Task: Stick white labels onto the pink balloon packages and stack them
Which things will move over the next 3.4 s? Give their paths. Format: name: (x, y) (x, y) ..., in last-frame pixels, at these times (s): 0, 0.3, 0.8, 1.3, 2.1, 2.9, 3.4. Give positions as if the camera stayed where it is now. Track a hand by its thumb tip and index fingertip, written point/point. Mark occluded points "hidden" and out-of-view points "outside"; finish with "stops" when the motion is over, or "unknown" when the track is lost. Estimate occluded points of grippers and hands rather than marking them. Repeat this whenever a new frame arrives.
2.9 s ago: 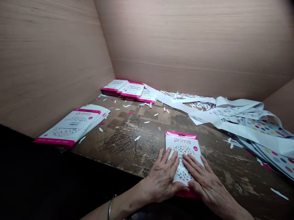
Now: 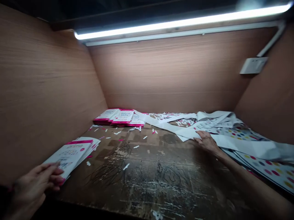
pink and white balloon package: (108, 152) (111, 138) stops
long strip of barcode labels: (223, 141) (223, 141) (234, 143) (232, 178) (196, 166) (235, 173) (250, 181)
blank length of backing paper: (161, 125) (161, 125) (165, 123) (173, 125) hidden hidden (187, 127)
right hand: (196, 138)/(195, 133) (214, 140)/(214, 131) (222, 132)/(223, 135) (246, 191)/(232, 180) (206, 198)/(202, 184) (239, 161)/(230, 151) (262, 173)/(256, 166)

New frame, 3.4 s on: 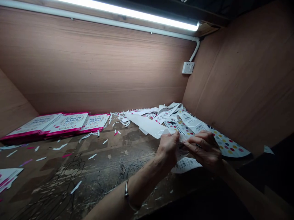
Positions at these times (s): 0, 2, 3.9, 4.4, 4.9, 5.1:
long strip of barcode labels: (183, 156) (186, 164) (172, 155) (145, 148) (134, 158) (138, 160)
blank length of backing paper: (145, 124) (148, 131) (141, 128) (122, 126) (127, 128) (131, 128)
left hand: (182, 131)/(185, 135) (185, 144)/(179, 145) (167, 132)/(163, 133) (125, 116)/(127, 122) (128, 135)/(130, 136) (137, 133)/(138, 138)
right hand: (189, 147)/(185, 144) (197, 194)/(190, 196) (243, 147)/(244, 141) (155, 152)/(153, 150) (152, 144)/(150, 133) (142, 145)/(137, 142)

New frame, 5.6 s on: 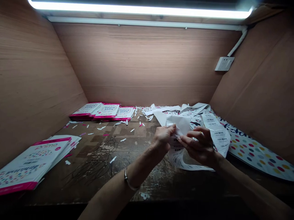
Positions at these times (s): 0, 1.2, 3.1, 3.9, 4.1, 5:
long strip of barcode labels: (178, 148) (190, 157) (165, 134) (170, 138) (175, 145) (164, 137)
blank length of backing paper: (163, 118) (182, 122) (129, 107) (133, 123) (132, 138) (144, 187)
white barcode label: hidden (231, 203) hidden outside stops
left hand: (183, 123)/(178, 129) (193, 139)/(188, 135) (137, 112)/(137, 111) (130, 123)/(130, 125) (121, 155)/(111, 143) (141, 140)/(145, 143)
right hand: (188, 144)/(179, 145) (258, 202)/(255, 201) (191, 153)/(184, 146) (185, 141)/(177, 137) (189, 141)/(181, 142) (166, 150)/(159, 151)

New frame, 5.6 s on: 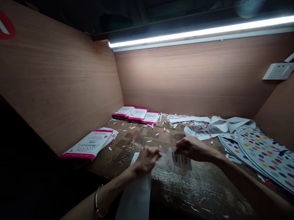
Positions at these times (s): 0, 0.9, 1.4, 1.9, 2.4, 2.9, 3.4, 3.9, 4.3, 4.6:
long strip of barcode labels: (180, 159) (179, 169) (175, 149) (196, 137) (210, 139) (212, 138) (216, 141) (224, 151) (221, 147) (220, 149)
blank length of backing paper: (137, 193) (113, 208) hidden hidden hidden hidden hidden hidden hidden hidden
white barcode label: hidden hidden hidden hidden hidden hidden hidden (232, 169) outside outside
left hand: (160, 154)/(162, 160) (131, 163)/(129, 173) (135, 193)/(136, 196) (199, 135)/(197, 137) (222, 137)/(216, 143) (225, 140)/(221, 145) (227, 140)/(221, 146) (223, 143)/(220, 145) (216, 139)/(221, 138) (217, 142)/(220, 141)
right hand: (178, 151)/(183, 156) (177, 159)/(179, 164) (178, 147)/(177, 151) (210, 139)/(207, 132) (221, 148)/(215, 146) (223, 149)/(217, 143) (227, 157)/(219, 154) (241, 182)/(229, 175) outside outside

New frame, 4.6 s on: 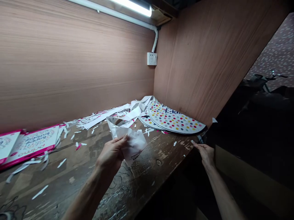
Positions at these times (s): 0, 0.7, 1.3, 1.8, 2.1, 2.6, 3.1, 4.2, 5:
long strip of barcode labels: (133, 144) (134, 140) (115, 136) (111, 137) (114, 134) (116, 142) hidden (120, 129) (117, 133)
white barcode label: (195, 144) (196, 158) stops
white barcode label: hidden hidden hidden hidden hidden (111, 150) (126, 178) (187, 155) (181, 172)
left hand: (129, 139)/(131, 136) (128, 129)/(131, 133) (111, 137)/(115, 136) (116, 134)/(118, 139) (120, 134)/(123, 141) (120, 131)/(122, 139) unknown
right hand: (192, 143)/(196, 145) (170, 144)/(171, 130) (126, 139)/(131, 126) (124, 144)/(118, 144) (127, 143)/(123, 143) (131, 145)/(118, 147) (149, 165)/(142, 169) (182, 156)/(192, 155) (124, 139)/(129, 122)

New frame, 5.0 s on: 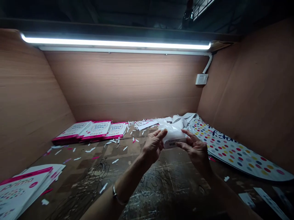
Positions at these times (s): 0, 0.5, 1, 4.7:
long strip of barcode labels: (174, 136) (168, 134) (172, 137) (161, 138)
left hand: (169, 130)/(170, 132) (173, 135)/(171, 138) (175, 134)/(171, 137) (92, 137)/(91, 140)
right hand: (177, 142)/(180, 130) (174, 143)/(169, 140) (182, 154)/(176, 156) (124, 130)/(124, 132)

